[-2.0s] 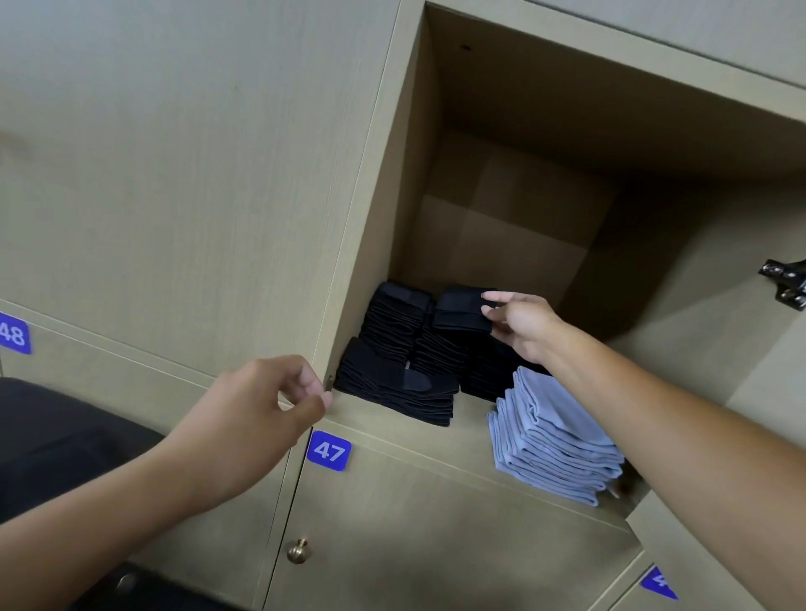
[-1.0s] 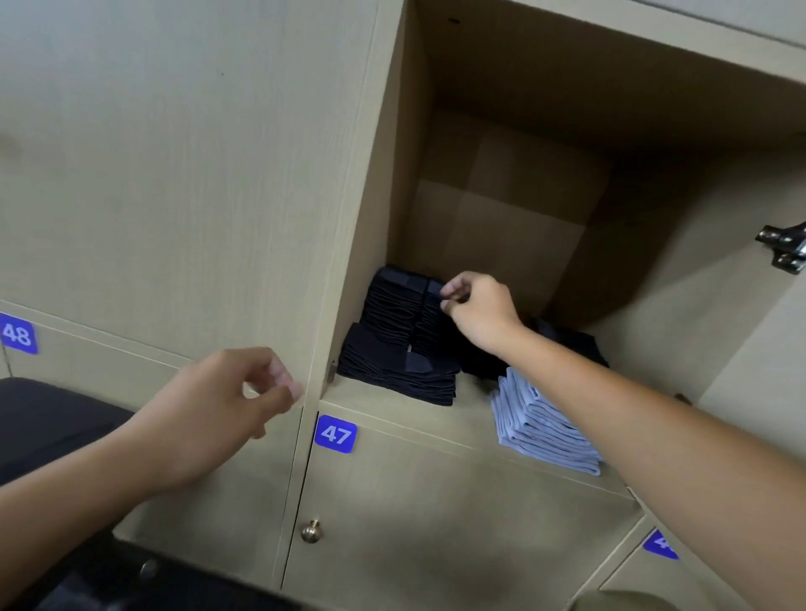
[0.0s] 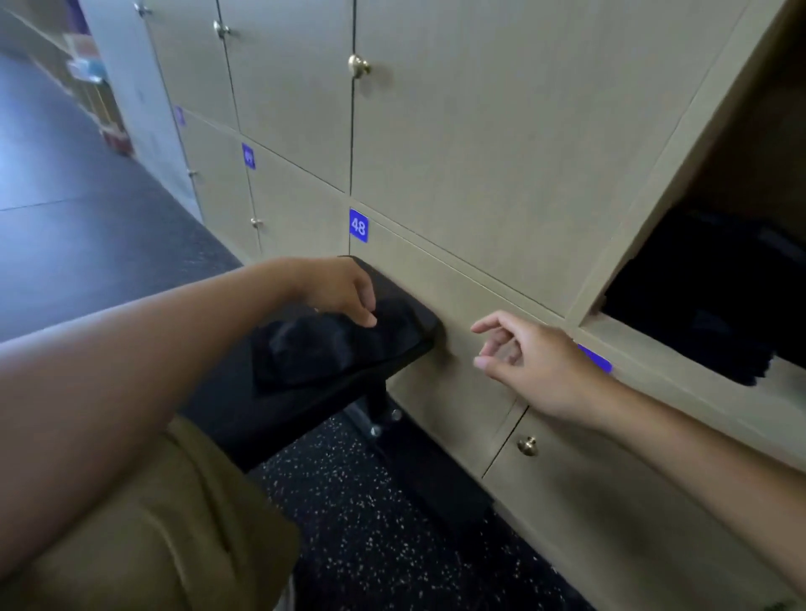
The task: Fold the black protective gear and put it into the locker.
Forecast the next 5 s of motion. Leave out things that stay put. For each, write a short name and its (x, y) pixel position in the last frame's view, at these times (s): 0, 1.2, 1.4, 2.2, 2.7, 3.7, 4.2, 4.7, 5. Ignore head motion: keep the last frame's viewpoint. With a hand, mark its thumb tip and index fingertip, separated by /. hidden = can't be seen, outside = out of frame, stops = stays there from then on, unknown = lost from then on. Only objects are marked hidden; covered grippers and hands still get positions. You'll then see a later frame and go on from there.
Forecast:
black fabric protective sleeve: (338, 340) (400, 337) (428, 332) (561, 333) (584, 339) (648, 325) (711, 329) (733, 323) (755, 317)
left hand: (372, 324)/(370, 313) (405, 303)/(410, 272) (438, 296)/(451, 270) (538, 343)/(535, 302) (558, 335)/(546, 331) (667, 275)/(606, 295) (695, 299)/(685, 260) (733, 312)/(741, 262) (747, 312)/(755, 262)
right hand: (474, 358)/(470, 334) (443, 322)/(454, 311) (461, 304)/(467, 303) (612, 325)/(593, 312) (642, 336)/(617, 308) (748, 288)/(744, 306) outside (781, 361)/(797, 287) outside

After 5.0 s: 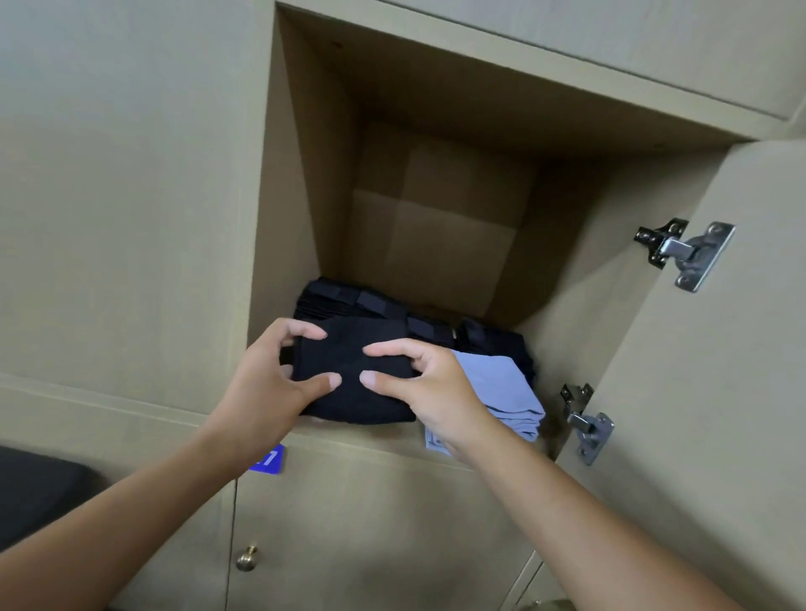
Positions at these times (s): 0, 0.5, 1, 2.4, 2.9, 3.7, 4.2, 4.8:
black fabric protective sleeve: (355, 369) (415, 327) (510, 296) (492, 332) hidden hidden hidden hidden
left hand: (336, 375)/(325, 337) (359, 366)/(356, 349) (371, 384)/(371, 370) (364, 394)/(365, 384) (321, 403)/(323, 392) (76, 421)/(63, 423) outside unknown
right hand: (366, 379)/(366, 351) (422, 333)/(420, 312) (516, 293)/(511, 279) (506, 333)/(506, 318) (428, 327)/(434, 328) (203, 431)/(190, 426) (39, 485)/(27, 463) unknown

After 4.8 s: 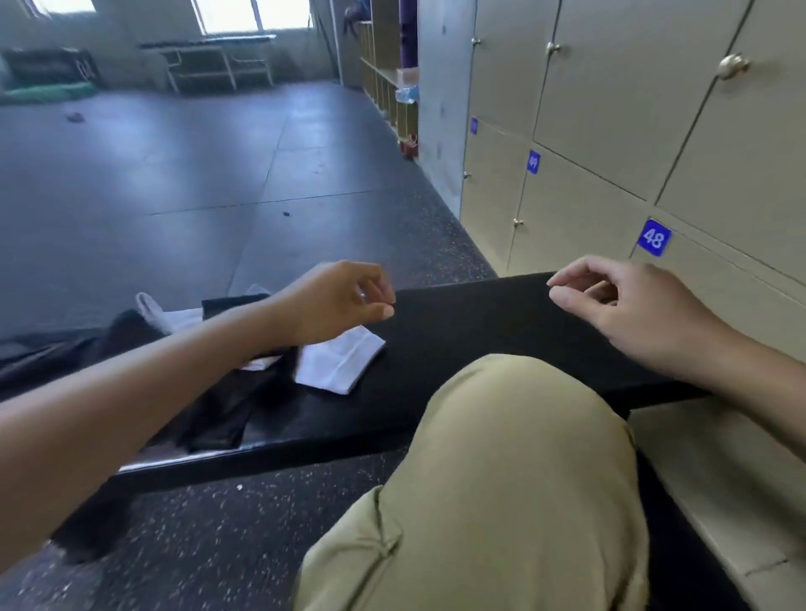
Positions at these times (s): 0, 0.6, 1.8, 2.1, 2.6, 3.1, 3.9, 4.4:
pile of black gear and white towels: (189, 378) (189, 378) (208, 378) (257, 375) (361, 359) (456, 353) (494, 354) (483, 361)
black folded wrist wrap with velcro tab: hidden hidden (30, 347) (100, 340) (235, 319) (364, 303) (414, 304) (417, 305)
black folded wrist wrap with velcro tab: hidden outside (79, 362) (152, 358) (300, 333) (433, 318) (481, 315) (463, 317)
black folded wrist wrap with velcro tab: (233, 309) (233, 309) (267, 326) (328, 318) (446, 301) (557, 293) (592, 294) (632, 296)
left hand: (391, 312)/(391, 306) (24, 371)/(41, 304) (31, 441)/(39, 364) (105, 430)/(111, 354) (265, 400)/(245, 333) (404, 379)/(368, 315) (435, 312)/(398, 281) (409, 288)/(381, 286)
right hand: (553, 291)/(552, 297) (205, 319)/(230, 266) (240, 345)/(279, 310) (317, 330)/(337, 306) (442, 296)/(439, 301) (559, 268)/(555, 284) (576, 247)/(576, 238) (451, 345)/(449, 282)

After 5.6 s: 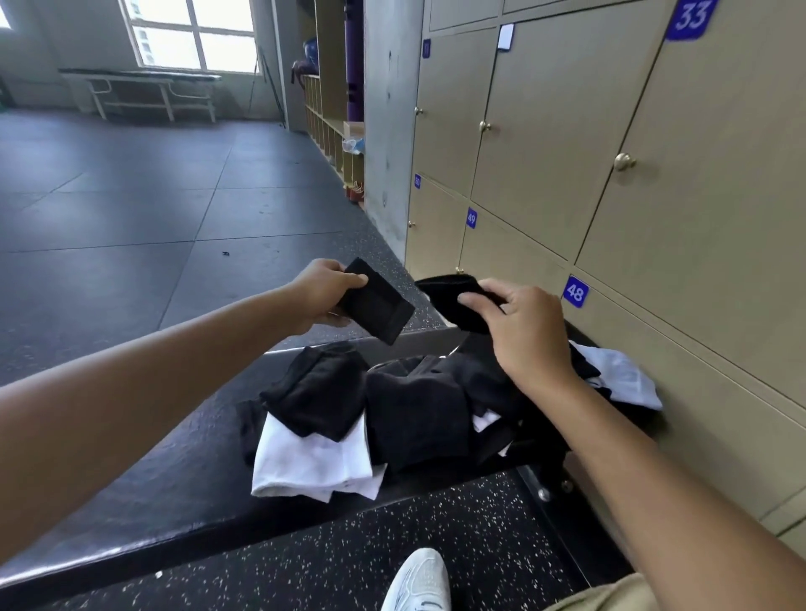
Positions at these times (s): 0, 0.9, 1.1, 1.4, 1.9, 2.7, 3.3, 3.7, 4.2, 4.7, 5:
black folded wrist wrap with velcro tab: (375, 302) (564, 302) (653, 306) (797, 316) outside outside outside outside outside outside outside
black folded wrist wrap with velcro tab: (456, 300) (653, 319) (774, 336) outside outside outside outside outside outside outside outside
left hand: (365, 277)/(358, 286) (615, 300)/(603, 315) (716, 311)/(695, 323) outside outside outside outside outside outside outside outside
right hand: (463, 291)/(465, 291) (672, 382)/(669, 300) outside outside outside outside outside outside outside outside outside

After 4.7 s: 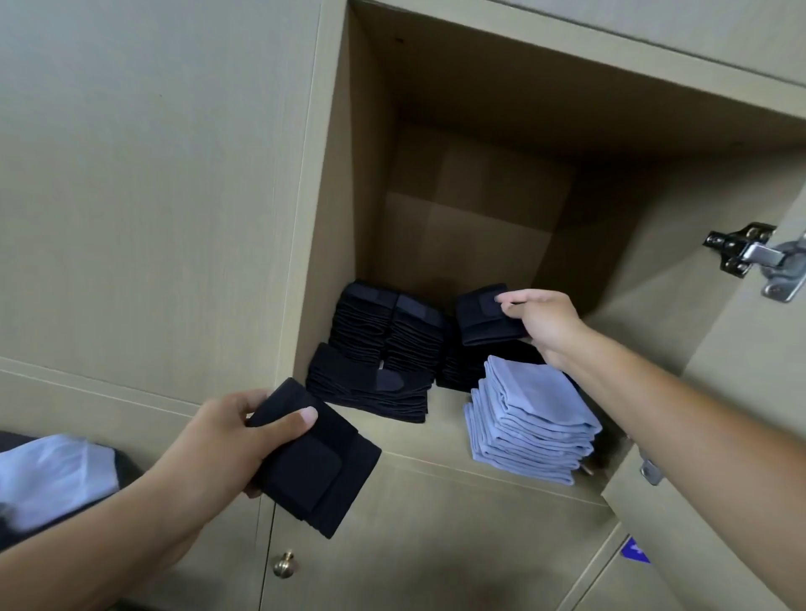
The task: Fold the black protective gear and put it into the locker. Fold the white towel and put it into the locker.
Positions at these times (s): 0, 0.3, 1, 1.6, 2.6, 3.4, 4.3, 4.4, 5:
black folded wrist wrap with velcro tab: (312, 459) (322, 465) (322, 466) (316, 435) (488, 307) (476, 325) (466, 336) stops
black folded wrist wrap with velcro tab: (489, 315) (479, 321) (471, 332) (469, 337) hidden hidden hidden hidden hidden
left hand: (315, 409)/(315, 426) (321, 419)/(320, 435) (319, 419)/(319, 433) (303, 397)/(303, 398) (338, 421)/(331, 421) (336, 440)/(337, 437) (299, 426)/(294, 427) (289, 423)/(283, 426) (162, 446)/(148, 448)
right hand: (502, 311)/(493, 301) (494, 324)/(487, 312) (489, 315)/(485, 312) (357, 395)/(369, 385) (507, 312)/(497, 290) (491, 324)/(492, 320) (447, 311)/(450, 314) (434, 309)/(433, 309) (285, 440)/(280, 437)

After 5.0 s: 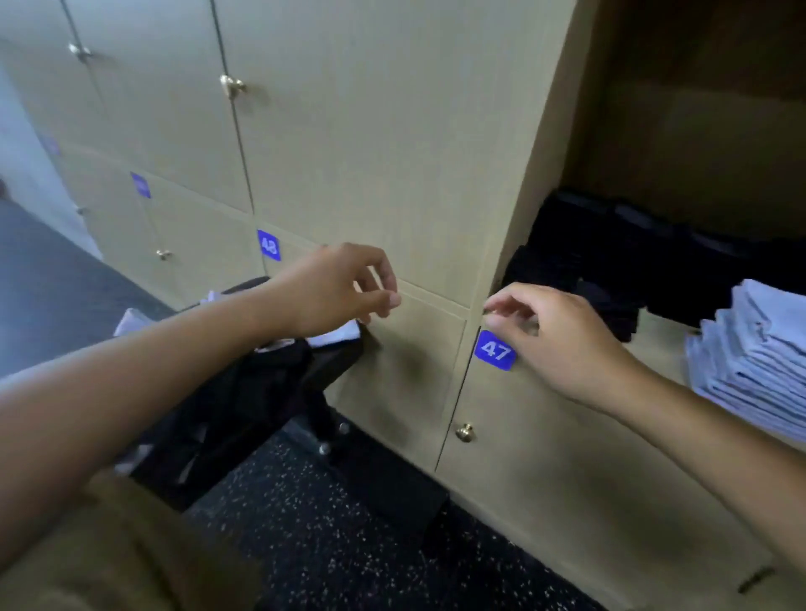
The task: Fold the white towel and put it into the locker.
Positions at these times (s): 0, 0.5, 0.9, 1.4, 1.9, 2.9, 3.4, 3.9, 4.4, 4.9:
black folded wrist wrap with velcro tab: hidden (253, 331) (259, 329) (247, 289) (311, 260) (398, 290) (443, 300) (477, 298) (481, 336) (483, 306)
small white folded towel: hidden (191, 323) (191, 323) (191, 323) (191, 323) (256, 320) (281, 286) (365, 290) (426, 336) (452, 353)
left hand: (398, 299)/(390, 298) (294, 301)/(286, 291) (249, 352)/(260, 316) (238, 285)/(215, 300) (297, 265)/(300, 272) (260, 322)/(252, 323) (287, 265)/(275, 281) (361, 253)/(354, 248) (431, 279)/(437, 297) (463, 284)/(446, 299)
right hand: (488, 317)/(483, 315) (373, 339)/(372, 323) (336, 333)/(337, 318) (323, 332)/(327, 315) (358, 226)/(313, 259) (406, 281)/(400, 272) (441, 301)/(442, 279) (491, 293)/(513, 249) (481, 303)/(496, 270) (507, 279)/(535, 253)

